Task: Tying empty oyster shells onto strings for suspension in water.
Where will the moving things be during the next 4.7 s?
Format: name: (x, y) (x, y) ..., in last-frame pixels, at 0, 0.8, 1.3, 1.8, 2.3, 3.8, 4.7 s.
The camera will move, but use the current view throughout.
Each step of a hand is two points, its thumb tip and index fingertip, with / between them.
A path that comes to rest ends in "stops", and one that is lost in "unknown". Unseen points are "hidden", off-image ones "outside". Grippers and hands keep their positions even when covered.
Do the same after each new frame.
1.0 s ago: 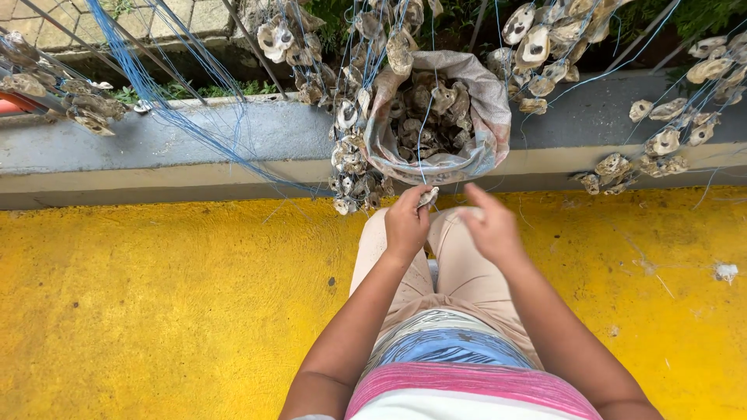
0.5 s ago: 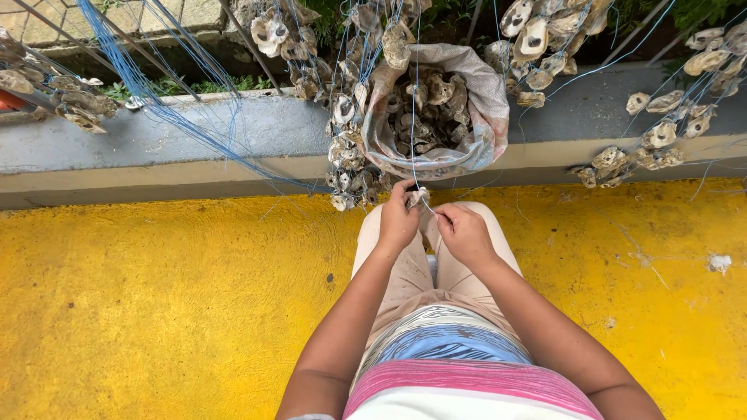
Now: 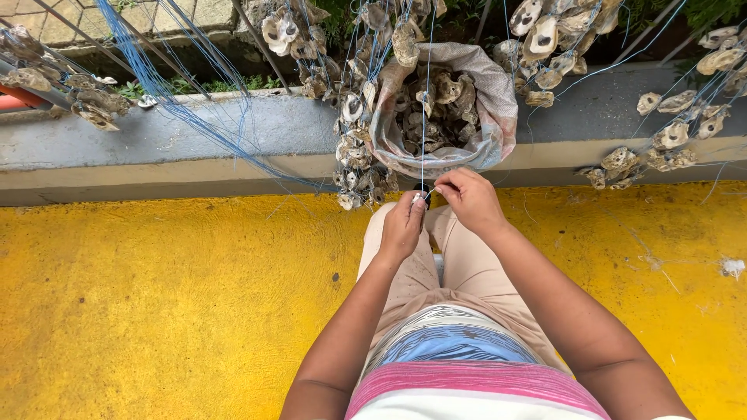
small oyster shell: (418, 202) (426, 198) (423, 217) (431, 212) (430, 202) (478, 228) (453, 216)
blue string with tied shells: (424, 157) (433, 155) (451, 149) (445, 149) (449, 154) (476, 171) (452, 168)
left hand: (423, 201)/(424, 197) (419, 207)/(427, 188) (425, 204)/(431, 206) (431, 198)/(432, 197) (431, 197)/(431, 192) (479, 214)/(486, 202) (456, 213)/(458, 212)
right hand: (440, 188)/(439, 183) (448, 209)/(450, 205) (442, 174)/(441, 169) (444, 175)/(444, 173) (440, 193)/(438, 186) (533, 248)/(529, 237) (461, 256)/(461, 256)

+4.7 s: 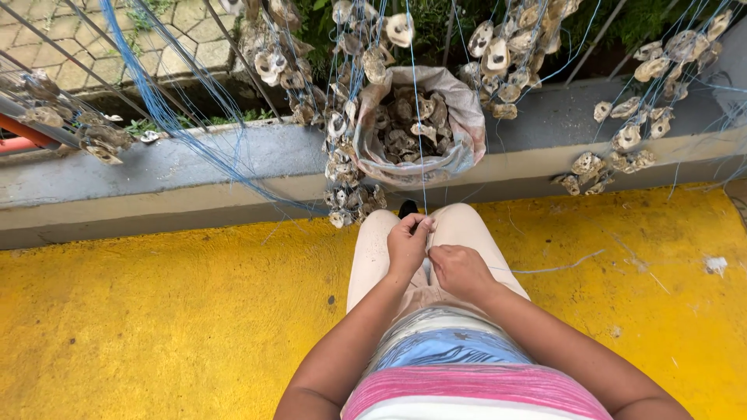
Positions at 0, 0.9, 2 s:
blue string with tied shells: (423, 181) (417, 184) (380, 211)
left hand: (431, 221)/(433, 221) (421, 216)/(420, 220) (326, 188)/(329, 192)
right hand: (436, 260)/(437, 260) (438, 250)/(441, 267) (525, 237)/(525, 247)

